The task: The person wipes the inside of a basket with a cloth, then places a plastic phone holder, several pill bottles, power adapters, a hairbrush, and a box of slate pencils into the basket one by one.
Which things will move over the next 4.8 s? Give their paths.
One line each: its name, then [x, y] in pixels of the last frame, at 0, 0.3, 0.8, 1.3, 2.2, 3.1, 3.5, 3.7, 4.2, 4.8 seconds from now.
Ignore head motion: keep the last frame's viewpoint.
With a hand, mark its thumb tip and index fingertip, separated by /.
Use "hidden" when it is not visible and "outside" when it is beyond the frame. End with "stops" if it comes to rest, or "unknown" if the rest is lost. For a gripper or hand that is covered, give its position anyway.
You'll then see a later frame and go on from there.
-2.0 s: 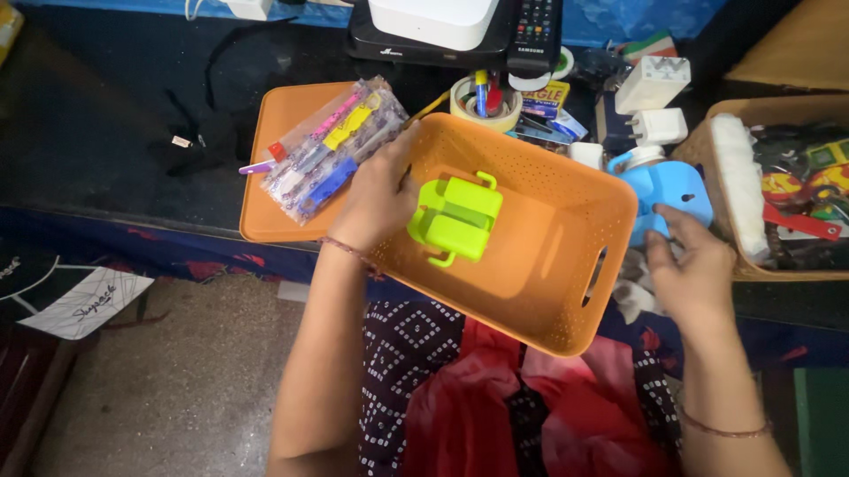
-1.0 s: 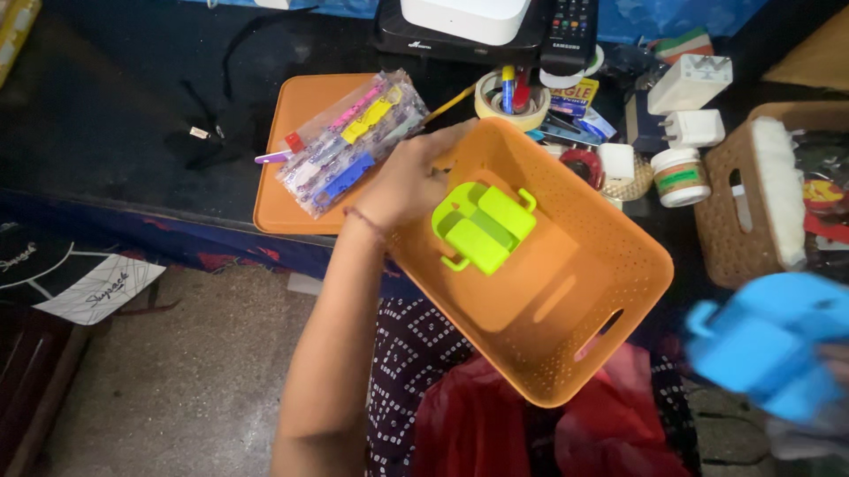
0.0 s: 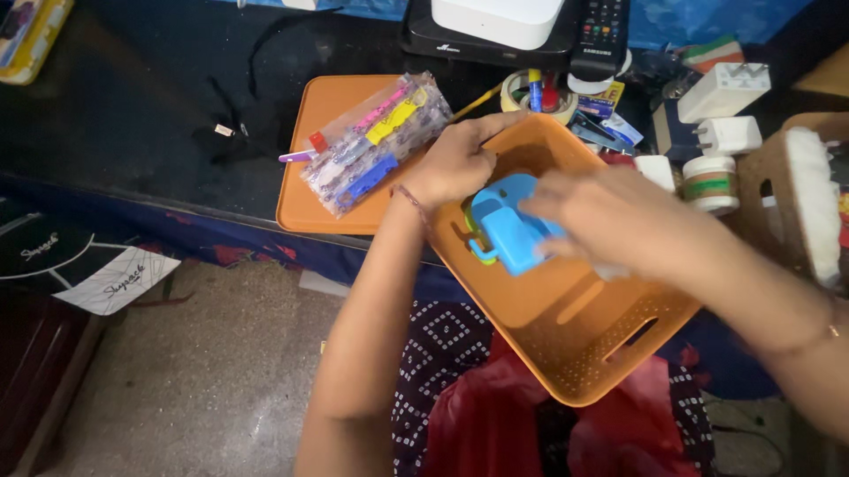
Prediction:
orange plastic basket: [560, 262] [558, 261] [563, 260] [565, 261] [546, 247] [565, 260] [547, 256] [544, 262] stops
blue plastic phone holder: [515, 223] [515, 217] [518, 206] [527, 206] [541, 215] stops
grey cloth: [610, 269] [619, 257] [635, 237] [608, 241] outside outside outside outside outside outside
large pill bottle with orange label: hidden hidden hidden hidden hidden [834, 235] [836, 248] [837, 254] [839, 268] outside
left hand: [485, 158]/[527, 113] [501, 157]/[526, 117] [510, 159]/[525, 118] [506, 157]/[527, 117] [520, 142]/[528, 106] [608, 146]/[640, 91] [610, 121]/[596, 123] [606, 125]/[587, 134] stops
right hand: [553, 255]/[528, 210] [579, 221]/[525, 196] [550, 263]/[485, 226] [570, 295]/[494, 222] outside outside [809, 208]/[803, 191] [819, 209]/[823, 189] [816, 228]/outside [841, 290]/outside

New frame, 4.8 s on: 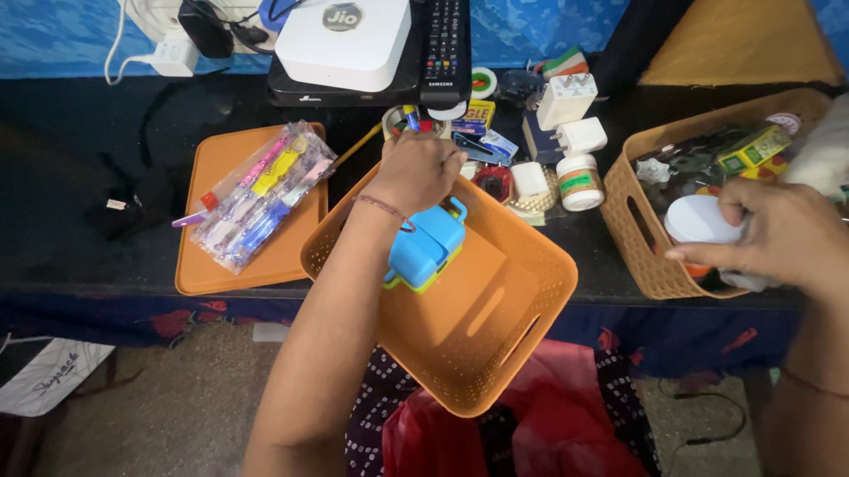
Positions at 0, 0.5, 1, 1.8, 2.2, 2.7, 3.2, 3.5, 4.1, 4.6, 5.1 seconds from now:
grey cloth: [749, 278] hidden hidden hidden [519, 238] [514, 246] [514, 248] [517, 244] [566, 311] [617, 382] [635, 384]
large pill bottle with orange label: [700, 232] [595, 301] [447, 335] [455, 330] stops
right hand: [688, 259]/[750, 232] [594, 357]/[601, 292] [485, 355]/[454, 324] [475, 272]/[482, 273] [468, 272]/[472, 271] [456, 280]/[456, 280] [457, 281]/[458, 282] [459, 275]/[460, 276] [595, 267]/[580, 224] [555, 360]/[540, 280] [565, 378]/[534, 294]

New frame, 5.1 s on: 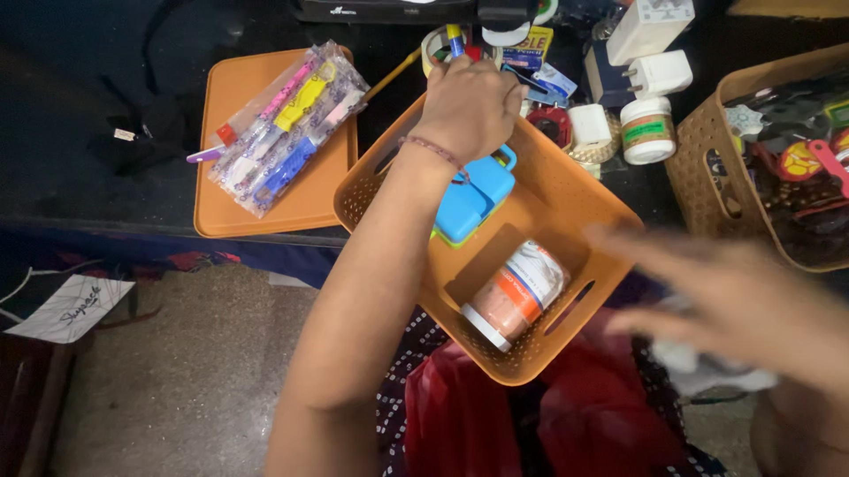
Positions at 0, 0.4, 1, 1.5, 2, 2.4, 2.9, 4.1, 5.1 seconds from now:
grey cloth: [703, 364] [667, 228] [654, 234] [668, 269] [658, 326] [678, 346] hidden [660, 296] hidden
small pill bottle with green label: [647, 130] [645, 125] [639, 152] [663, 168] [578, 250] [560, 244] [575, 242] [596, 185] [596, 185]
left hand: [519, 90]/[512, 94] [519, 89]/[511, 96] [518, 91]/[509, 97] [519, 93]/[509, 100] [519, 94]/[511, 101] [517, 97]/[508, 103] [520, 95]/[511, 101] [527, 306]/[524, 230] [370, 239]/[359, 200]
right hand: [619, 350]/[589, 254] [641, 156]/[670, 114] [617, 174]/[648, 142] [639, 199]/[680, 159] [589, 283]/[587, 224] [578, 315]/[564, 224] [611, 298]/[561, 251] [650, 250]/[658, 183] [656, 127]/[672, 93]

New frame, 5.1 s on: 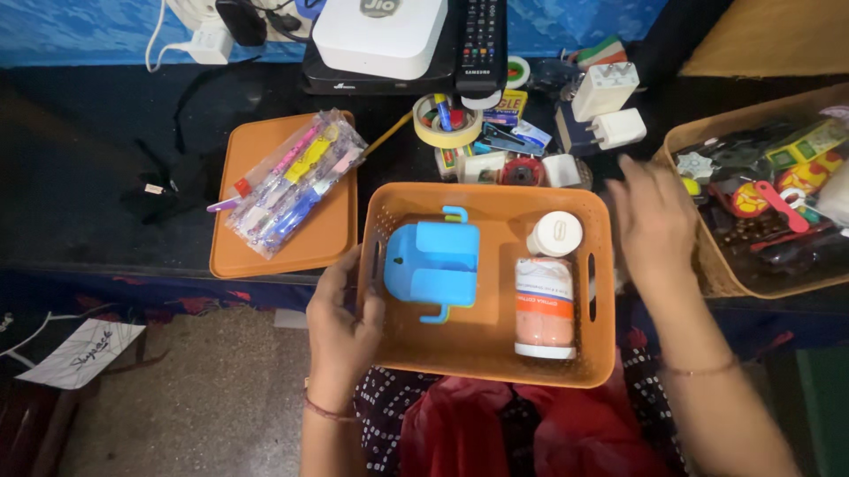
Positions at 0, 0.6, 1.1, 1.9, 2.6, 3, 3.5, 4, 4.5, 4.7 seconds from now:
large pill bottle with orange label: [544, 307] [544, 307] [544, 307] [544, 307] [544, 307] [544, 307] [544, 307] [540, 327] [536, 334] [539, 336]
large white power adapter: [605, 90] [590, 88] [535, 178] [501, 219] stops
small white power adapter: [618, 129] hidden hidden [604, 135] [579, 157] [488, 250] [497, 245] [504, 241] stops
left hand: [367, 286]/[357, 251] [379, 283]/[374, 229] stops
right hand: [619, 180]/[628, 152] [564, 104]/[604, 38] [532, 202]/[545, 158] [600, 142]/[604, 118] [585, 184]/[560, 150] [510, 261]/[497, 243] [520, 259]/[519, 235] [529, 312]/[511, 296] [505, 328]/[514, 300] [513, 333]/[521, 300]

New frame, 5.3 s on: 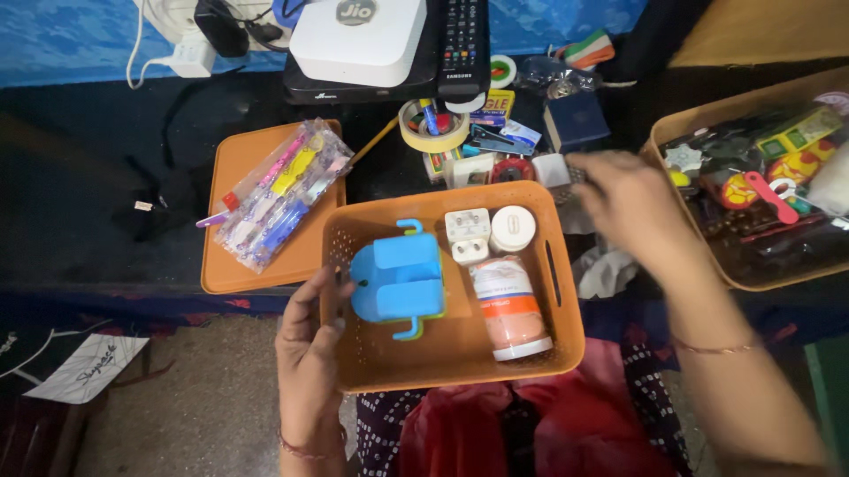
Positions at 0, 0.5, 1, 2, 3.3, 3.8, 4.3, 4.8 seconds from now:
rounded white power adapter: [550, 170] [539, 166] [614, 223] [595, 291] [608, 299] [616, 316] stops
left hand: [337, 325]/[327, 273] [338, 316]/[329, 265] [341, 316]/[332, 267] [473, 276]/[537, 196] [514, 280]/[528, 261] [526, 324]/[547, 313] [537, 323]/[553, 309] [511, 257]/[510, 256]
right hand: [581, 180]/[575, 153] [543, 198]/[532, 174] [605, 233]/[615, 195] [586, 301]/[611, 266] [603, 308]/[633, 275] [605, 327]/[644, 294] [604, 327]/[643, 291] [603, 323]/[641, 288]

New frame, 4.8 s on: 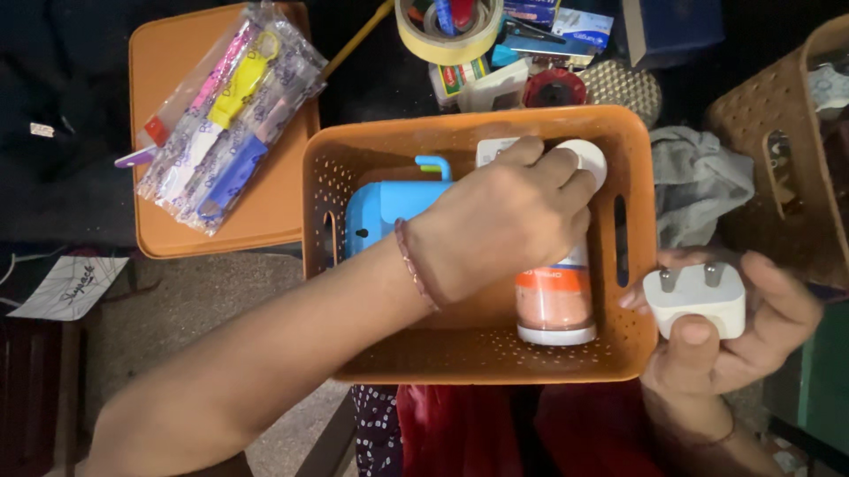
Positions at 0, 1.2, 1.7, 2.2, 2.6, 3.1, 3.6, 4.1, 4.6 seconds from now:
large white power adapter: [496, 152] hidden [484, 148] [506, 155] [527, 162] [517, 166] [506, 171] stops
rounded white power adapter: [694, 299] [688, 289] [686, 284] [684, 282] [683, 277] [678, 275] [678, 263] [679, 243] [609, 232]
left hand: [560, 221]/[557, 216] [534, 219]/[526, 215] [525, 220]/[518, 225] [534, 195]/[534, 183] [511, 213]/[499, 211] [526, 191]/[527, 186] outside outside [485, 217]/[493, 200]
right hand: [685, 324]/[746, 275] [681, 309]/[736, 256] [680, 304]/[733, 255] [680, 303]/[732, 248] [682, 290]/[734, 238] [676, 287]/[723, 238] [668, 272]/[714, 226] [664, 245]/[723, 197] [603, 236]/[655, 154]

